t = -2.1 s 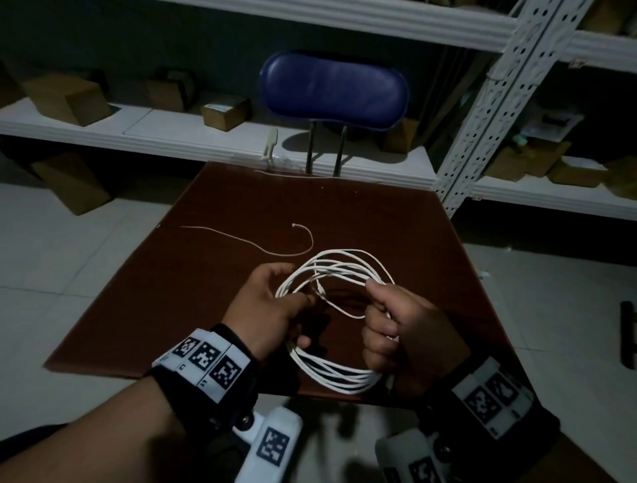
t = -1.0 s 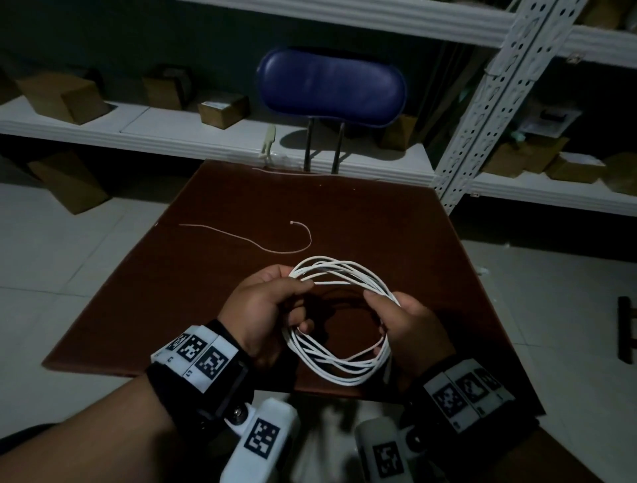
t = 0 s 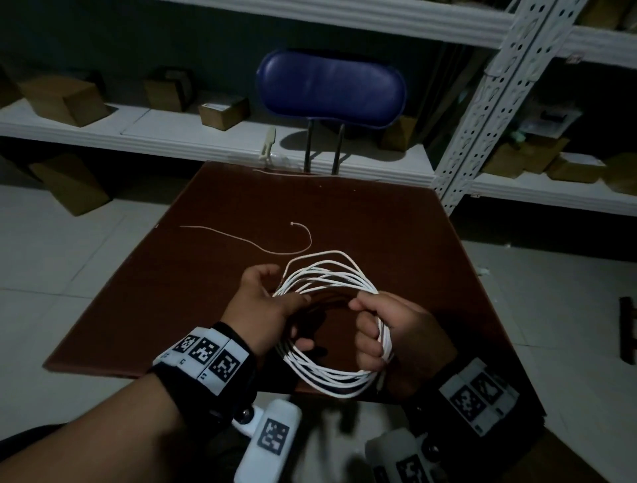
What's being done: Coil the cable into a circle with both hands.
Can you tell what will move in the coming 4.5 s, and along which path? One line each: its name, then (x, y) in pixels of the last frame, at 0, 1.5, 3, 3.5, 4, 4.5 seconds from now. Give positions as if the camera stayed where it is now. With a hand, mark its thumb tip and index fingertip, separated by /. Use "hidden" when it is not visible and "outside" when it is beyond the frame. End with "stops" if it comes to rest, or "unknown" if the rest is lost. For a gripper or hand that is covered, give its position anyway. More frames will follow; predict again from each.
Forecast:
white coiled cable: (332, 325) (336, 328) (320, 304) (341, 303) (341, 322) (329, 353)
left hand: (308, 297)/(283, 269) (312, 289)/(314, 288) (284, 268)/(264, 282) (305, 250)/(305, 282) (301, 246)/(299, 276) (311, 259)/(328, 318)
right hand: (356, 296)/(351, 305) (357, 300)/(363, 317) (363, 270)/(349, 283) (394, 252)/(375, 279) (380, 263)/(392, 297) (359, 289)/(358, 302)

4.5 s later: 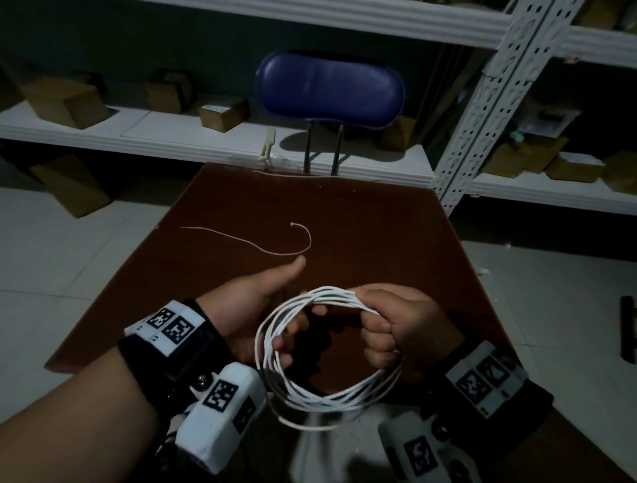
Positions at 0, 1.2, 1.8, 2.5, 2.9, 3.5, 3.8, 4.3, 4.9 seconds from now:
white coiled cable: (328, 353) (308, 284) (326, 300) (333, 317) (332, 328) (322, 323) (320, 324) (320, 336) (319, 351)
left hand: (310, 259)/(327, 318) (260, 237)/(259, 268) (281, 247)/(281, 282) (295, 261)/(299, 289) (309, 276)/(289, 304) (296, 261)/(287, 296) (294, 262)/(283, 296) (302, 270)/(288, 302) (312, 274)/(290, 306)
right hand: (358, 289)/(357, 302) (357, 278)/(336, 287) (368, 270)/(349, 283) (383, 266)/(371, 296) (387, 260)/(390, 314) (367, 287)/(361, 277) (363, 279)/(358, 280) (362, 295)/(359, 294) (362, 289)/(356, 291)

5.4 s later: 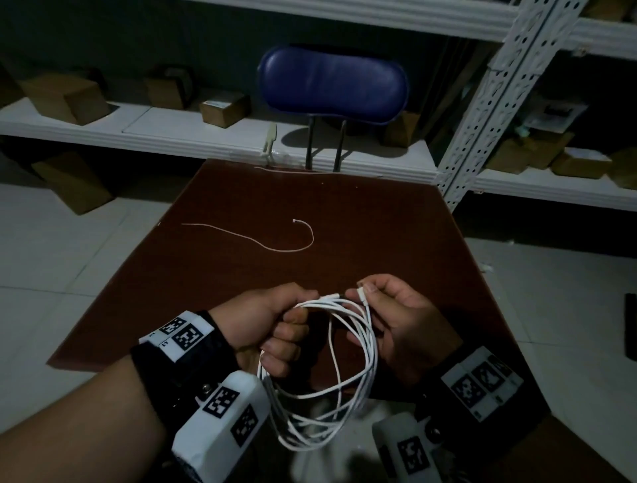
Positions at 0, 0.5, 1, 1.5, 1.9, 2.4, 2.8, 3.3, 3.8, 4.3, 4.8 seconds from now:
white coiled cable: (320, 370) (324, 374) (329, 359) (315, 302) (323, 301) (330, 318) (335, 309) (336, 327) (327, 326) (310, 316) (304, 319)
left hand: (318, 291)/(286, 313) (324, 290)/(294, 316) (323, 284)/(306, 314) (278, 241)/(261, 272) (283, 245)/(269, 277) (304, 277)/(309, 294) (307, 256)/(292, 291) (320, 284)/(316, 307) (306, 260)/(295, 301) (285, 258)/(280, 290) (279, 269)/(281, 298)
right hand: (361, 285)/(354, 287) (349, 297)/(348, 299) (371, 286)/(372, 288) (407, 260)/(376, 278) (356, 276)/(332, 283) (390, 267)/(374, 304) (397, 259)/(391, 294) (379, 267)/(372, 303) (365, 268)/(364, 310) (348, 268)/(331, 295) (337, 272)/(328, 298)

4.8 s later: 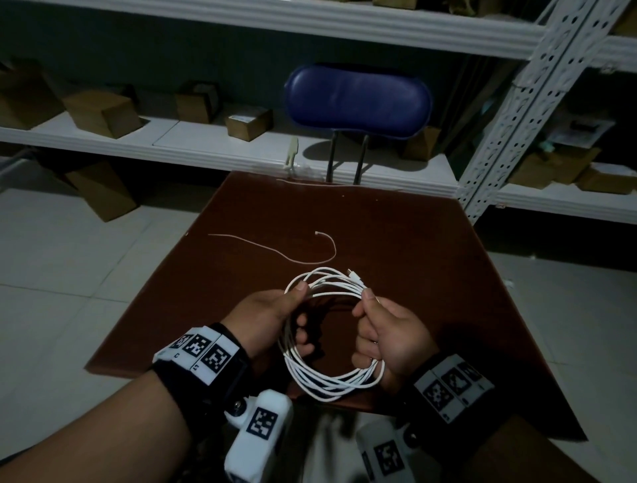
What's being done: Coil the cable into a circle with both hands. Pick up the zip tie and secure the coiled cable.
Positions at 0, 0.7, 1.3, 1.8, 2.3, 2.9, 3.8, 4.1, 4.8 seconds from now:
white coiled cable: (333, 334) (363, 340) (409, 303) (431, 282) (400, 278) (369, 324) (364, 337) (362, 336) (354, 336)
white zip tie: (290, 259) (290, 259) (330, 263) (361, 292) (350, 278) (342, 289) (342, 313) (332, 312) (322, 306)
left hand: (309, 283)/(310, 311) (303, 288)/(310, 289) (318, 255)/(313, 255) (362, 275)/(352, 288) (351, 288)/(350, 287) (343, 277)/(340, 295) (344, 308)/(332, 317) (327, 285)/(315, 314) (305, 269)/(304, 274)
right hand: (366, 287)/(357, 312) (399, 293)/(390, 316) (455, 264)/(440, 283) (491, 256)/(475, 271) (457, 261)/(446, 274) (409, 279)/(400, 300) (368, 292)/(369, 285) (374, 289)/(365, 303) (364, 311)/(355, 320)

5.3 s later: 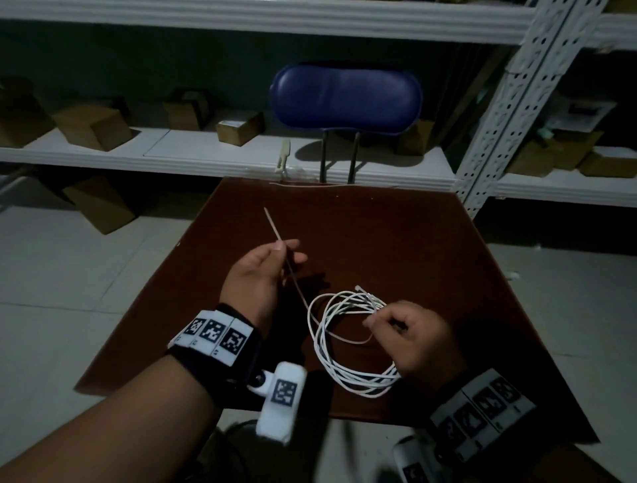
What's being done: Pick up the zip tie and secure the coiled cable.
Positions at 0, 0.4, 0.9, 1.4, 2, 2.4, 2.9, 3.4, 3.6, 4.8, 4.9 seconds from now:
white zip tie: (316, 321) (315, 338) (320, 359) (333, 345) (333, 344) (335, 343) (336, 347) (337, 346) (338, 347) (340, 355) (339, 355)
left hand: (282, 244)/(299, 245) (317, 265)/(326, 267) (328, 275)/(333, 288) (340, 299)/(340, 311) (344, 302)/(345, 313) (351, 306)/(351, 315) (347, 307)/(347, 318) (346, 312)/(347, 322) (348, 308)/(336, 325) (344, 304)/(341, 314) (344, 305)/(343, 313)
right hand: (367, 319)/(369, 330) (369, 313)/(367, 318) (373, 307)/(372, 313) (380, 293)/(376, 291) (371, 300)/(367, 299) (369, 308)/(364, 306) (369, 308)/(364, 308) (367, 313)/(361, 314) (364, 316)/(357, 316) (375, 304)/(371, 301) (373, 305)/(369, 301)

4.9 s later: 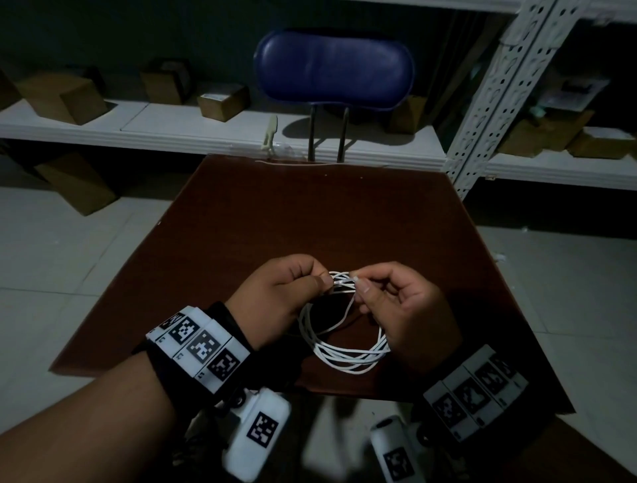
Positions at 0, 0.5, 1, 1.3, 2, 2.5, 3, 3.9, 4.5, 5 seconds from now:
white zip tie: (322, 332) (322, 332) (322, 333) (323, 335) (324, 332) (324, 321) (323, 320) (325, 319) (324, 320) (344, 294)
left hand: (328, 281)/(327, 290) (328, 281)/(327, 290) (334, 282)/(332, 295) (335, 283)/(334, 294) (333, 279)/(328, 291) (331, 280)/(327, 283) (332, 281)/(327, 285) (332, 280)/(332, 287) (333, 288)/(308, 278) (336, 291)/(333, 283)
right hand: (359, 281)/(354, 277) (360, 280)/(355, 276) (356, 285)/(351, 283) (354, 286)/(350, 285) (369, 272)/(364, 275) (362, 278)/(359, 279) (361, 281)/(358, 280) (355, 286)/(352, 286) (350, 292)/(347, 291) (364, 278)/(360, 296)

